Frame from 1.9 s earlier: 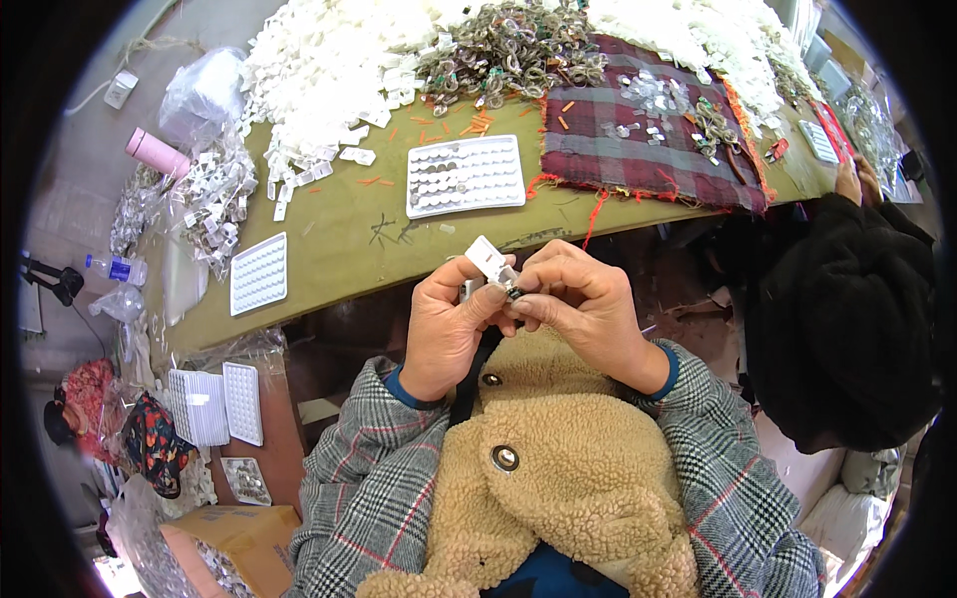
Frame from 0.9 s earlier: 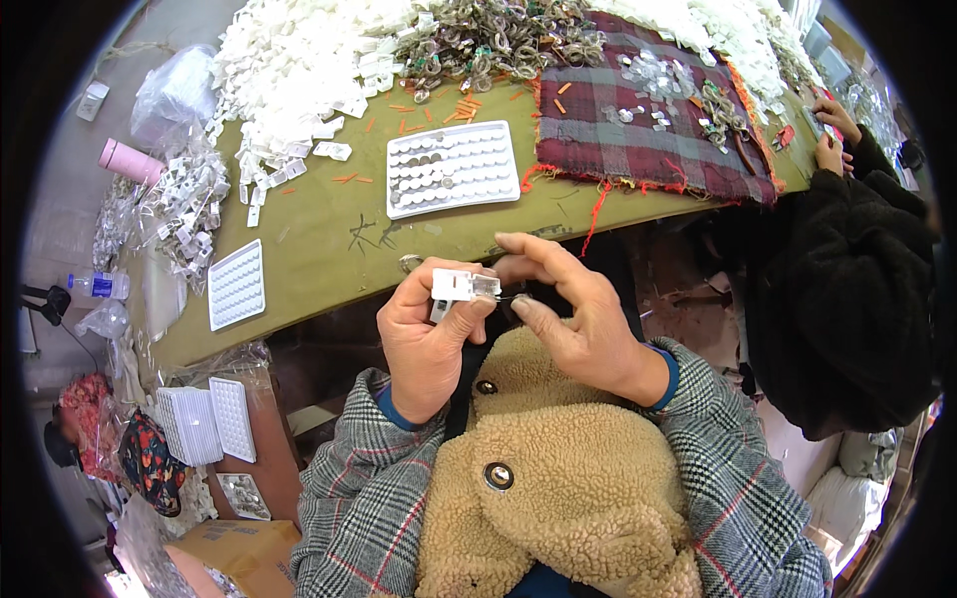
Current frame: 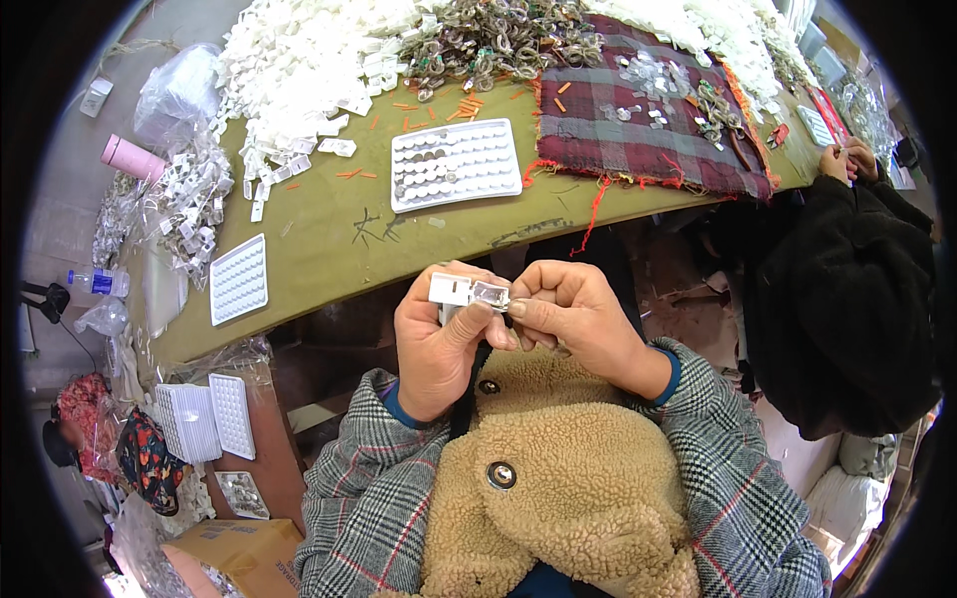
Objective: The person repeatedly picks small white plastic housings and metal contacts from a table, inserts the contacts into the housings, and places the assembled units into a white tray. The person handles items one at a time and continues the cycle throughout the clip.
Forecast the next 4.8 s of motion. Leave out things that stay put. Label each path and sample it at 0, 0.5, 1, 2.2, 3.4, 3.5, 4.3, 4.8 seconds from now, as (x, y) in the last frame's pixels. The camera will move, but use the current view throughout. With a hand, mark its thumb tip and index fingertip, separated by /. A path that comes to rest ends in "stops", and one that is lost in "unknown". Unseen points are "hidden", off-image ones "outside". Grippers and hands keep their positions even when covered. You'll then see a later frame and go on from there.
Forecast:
white hinged plastic housing: (468, 293) (475, 259) (402, 221) (402, 220) (401, 239) (401, 239) (452, 243) (464, 261)
coiled wire with small circuit board: (505, 308) (471, 280) (438, 253) (429, 229) (436, 261) (437, 261) (480, 286) hidden
left hand: (479, 301)/(488, 281) (475, 280)/(485, 266) (389, 238)/(414, 216) (390, 238)/(410, 214) (403, 247)/(419, 235) (401, 246)/(418, 233) (442, 266)/(463, 256) (456, 276)/(475, 269)
right hand: (513, 316)/(512, 311) (494, 277)/(485, 266) (480, 144)/(467, 134) (456, 161)/(450, 151) (484, 181)/(464, 163) (483, 183)/(461, 165) (470, 259)/(467, 243) (483, 314)/(468, 275)

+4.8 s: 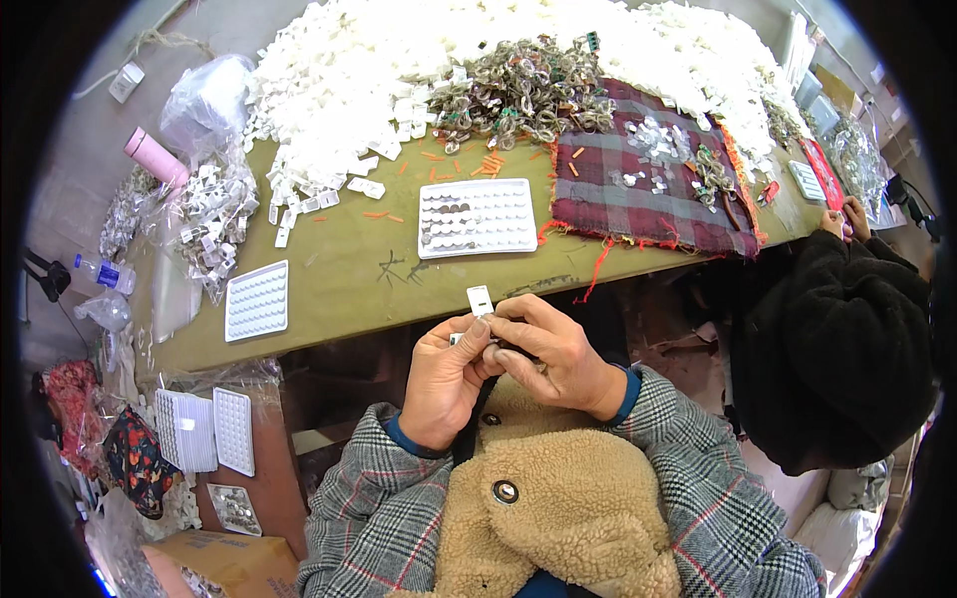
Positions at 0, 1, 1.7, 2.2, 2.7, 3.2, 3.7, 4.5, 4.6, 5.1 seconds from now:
white hinged plastic housing: (481, 308) (498, 339) (500, 319) (503, 322) (497, 316) (490, 324) (464, 318) (354, 289) stops
white hinged plastic housing: (366, 187) (366, 187) (366, 187) (366, 187) (366, 187) (366, 187) (366, 187) (361, 257) stops
left hand: (474, 321)/(490, 316) (483, 324)/(505, 336) (484, 305)/(498, 307) (485, 310)/(505, 309) (476, 312)/(495, 300) (477, 320)/(493, 310) (455, 313)/(467, 304) (364, 262)/(378, 250) (370, 268)/(385, 259) (356, 268)/(380, 256)
right hand: (497, 356)/(487, 321) (514, 359)/(517, 338) (634, 200)/(626, 192) (605, 177)/(602, 166) (542, 286)/(537, 280) (504, 318)/(501, 306) (481, 307)/(476, 302) (395, 258)/(395, 253) (400, 273)/(395, 267) (463, 149)/(460, 145)

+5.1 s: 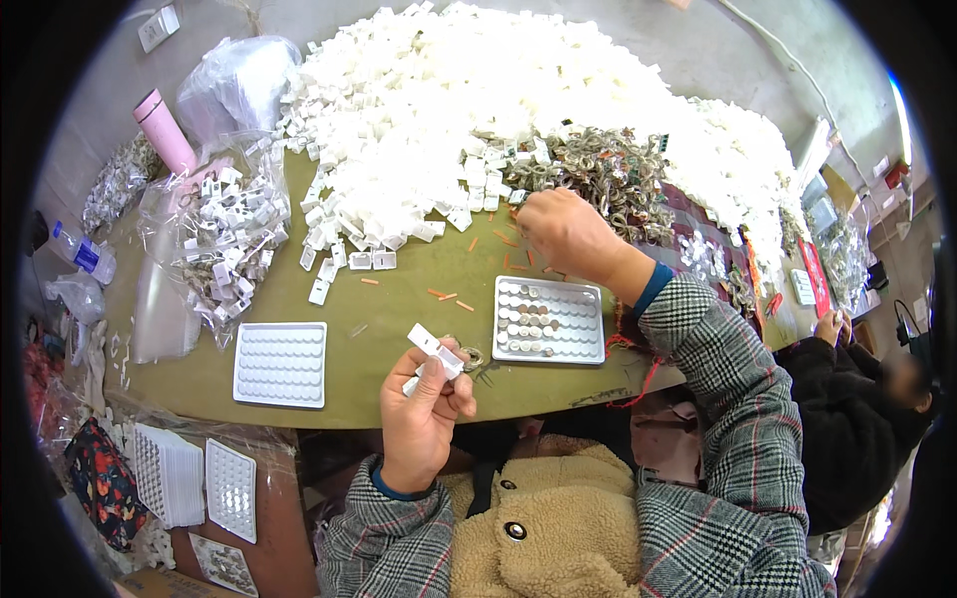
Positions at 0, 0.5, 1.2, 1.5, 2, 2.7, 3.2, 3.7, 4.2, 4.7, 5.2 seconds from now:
white hinged plastic housing: (413, 384) (461, 425) (532, 478) (537, 472) (544, 464) (515, 448) (512, 451) (524, 473) (514, 446) (468, 411) (463, 405)
white hinged plastic housing: (435, 350) (491, 375) (569, 450) (584, 450) (585, 450) (553, 426) (542, 432) (557, 457) (553, 421) (510, 389) (506, 385)
coiled wire with small circuit board: (520, 214) (552, 236) (548, 409) (549, 403) (602, 409) (565, 439) (554, 412) (555, 416) (564, 422) (535, 403) (527, 390)
left hand: (425, 358)/(449, 346) (479, 380)/(506, 371) (573, 458)/(570, 435) (565, 454)/(574, 430) (583, 458)/(589, 442) (543, 435)/(554, 422) (558, 439)/(550, 423) (571, 466)/(559, 446) (543, 432)/(553, 428) (498, 402)/(512, 387) (499, 399)/(512, 380)
right hand: (533, 234)/(530, 228) (568, 236)/(567, 235) (590, 425)/(582, 421) (582, 429)/(579, 424) (617, 404)/(614, 397) (576, 450)/(574, 433) (583, 447)/(581, 439) (574, 453)/(580, 448) (578, 441)/(578, 435) (558, 343)/(553, 330) (558, 333)/(557, 318)

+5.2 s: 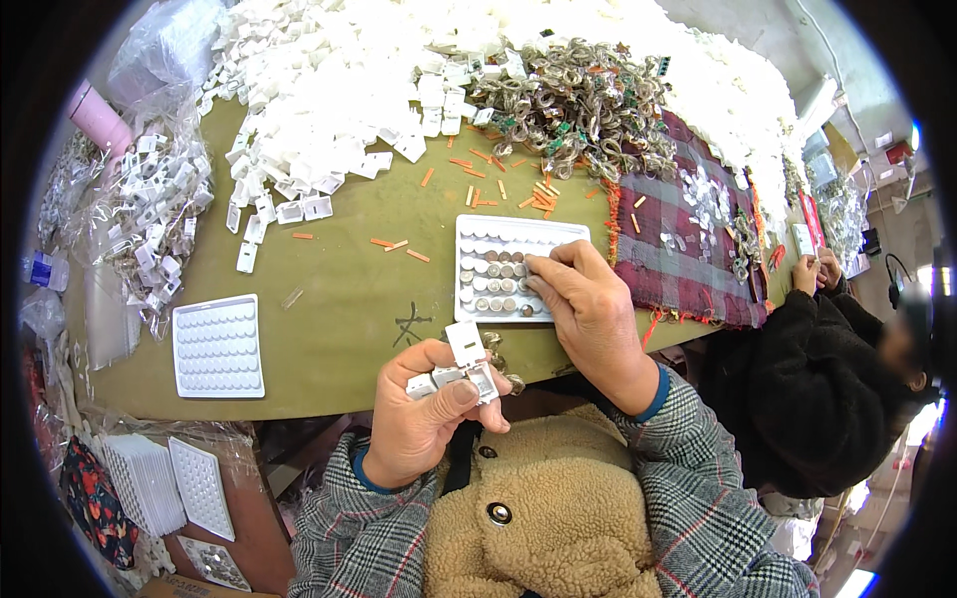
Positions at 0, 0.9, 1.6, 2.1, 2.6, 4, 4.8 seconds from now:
white hinged plastic housing: (420, 386) (438, 397) (456, 416) (415, 388) (456, 410) hidden (505, 409)
white hinged plastic housing: (473, 360) (486, 360) (499, 371) (460, 357) (505, 366) (542, 425) (549, 405)
coiled wire with small circuit board: (499, 363) (510, 361) (503, 371) (498, 377) (531, 413) hidden hidden
left hand: (464, 379)/(480, 349) (473, 383)/(488, 359) (496, 400)/(504, 389) (465, 373)/(475, 352) (499, 397)/(508, 376) (521, 410)/(545, 408) (532, 398)/(551, 384)
right hand: (537, 284)/(537, 266) (541, 367)/(538, 353) (526, 427)/(520, 412) (530, 279)/(519, 266) (535, 394)/(540, 383) (554, 442)/(569, 432) (653, 212)/(657, 220)

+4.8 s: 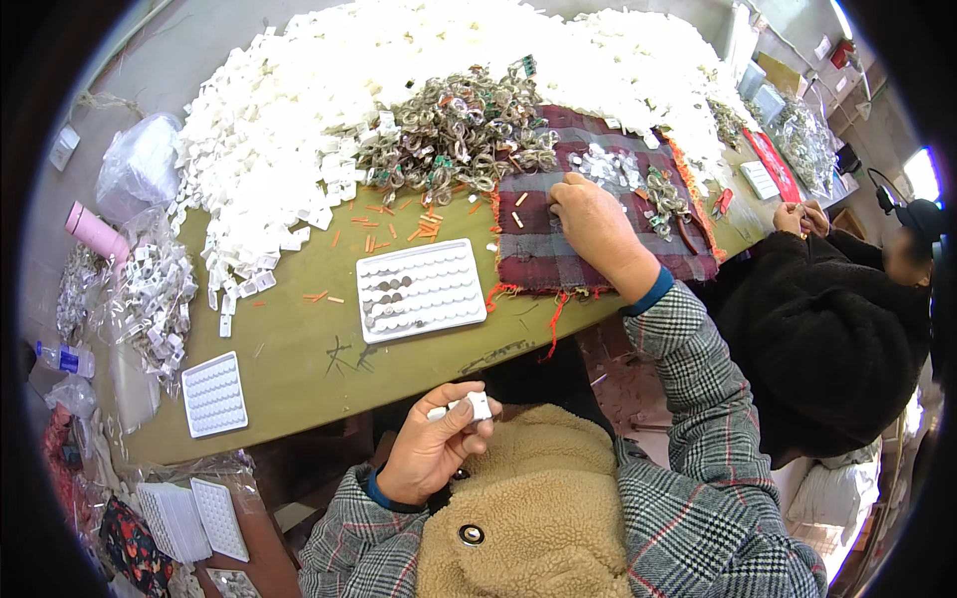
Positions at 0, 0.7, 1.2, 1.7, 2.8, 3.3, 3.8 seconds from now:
white hinged plastic housing: (437, 414) (419, 428) (411, 433) (376, 413) hidden hidden hidden
white hinged plastic housing: (478, 405) (461, 414) (457, 420) (419, 396) (330, 388) (365, 427) (380, 424)
white hinged plastic housing: hidden hidden hidden hidden (359, 186) (412, 438) (421, 415)
left hand: (459, 400)/(478, 386) (440, 413)/(457, 391) (436, 420)/(449, 403) (403, 396)/(410, 380) (315, 355)/(338, 354) (389, 414)/(421, 410) (411, 429)/(431, 416)
right hand: (554, 204)/(562, 210) (508, 356)/(508, 353) (478, 415)/(474, 407) (438, 394)/(433, 386) (375, 200)/(374, 193) (433, 436)/(411, 438) (427, 236)/(415, 228)

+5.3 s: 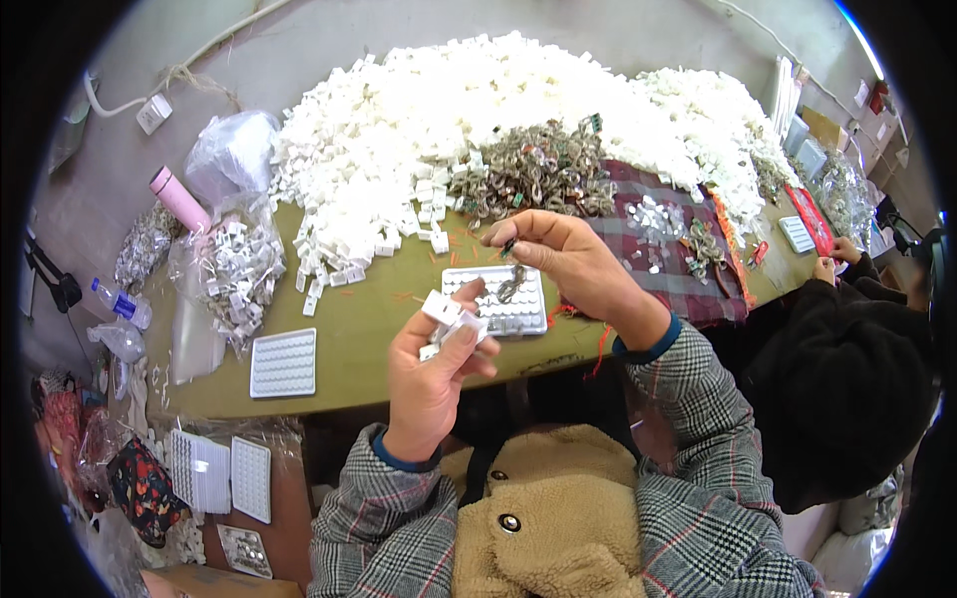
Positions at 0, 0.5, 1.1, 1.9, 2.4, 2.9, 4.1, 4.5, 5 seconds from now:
white hinged plastic housing: (431, 350) (439, 347) (422, 382) (402, 426) (456, 423) (456, 423) (470, 424) (462, 417) hidden
white hinged plastic housing: (455, 317) (467, 317) (372, 294) (423, 398) (482, 403) (487, 398) (494, 405) (481, 397) (471, 403)
coiled wire with small circuit board: (511, 278) (478, 290) (433, 281) stops
coiled wire with green circuit board: hidden (483, 443) (477, 458) (481, 452) (541, 425) (509, 403) (512, 417) (501, 405) (531, 444)
left hand: (465, 325)/(474, 305) (478, 329)/(482, 310) (394, 302)/(387, 293) (443, 407)/(439, 385) (493, 417)/(488, 399) (498, 414)/(489, 403) (491, 420)/(496, 405) (492, 411)/(490, 393) (479, 411)/(483, 395)
right hand: (516, 245)/(498, 238) (485, 298)/(469, 287) (491, 463)/(478, 447) (488, 449)/(488, 442) (532, 402)/(525, 404) (513, 399)/(509, 408) (515, 426)/(515, 417) (516, 423)/(500, 402) (527, 414)/(503, 405)

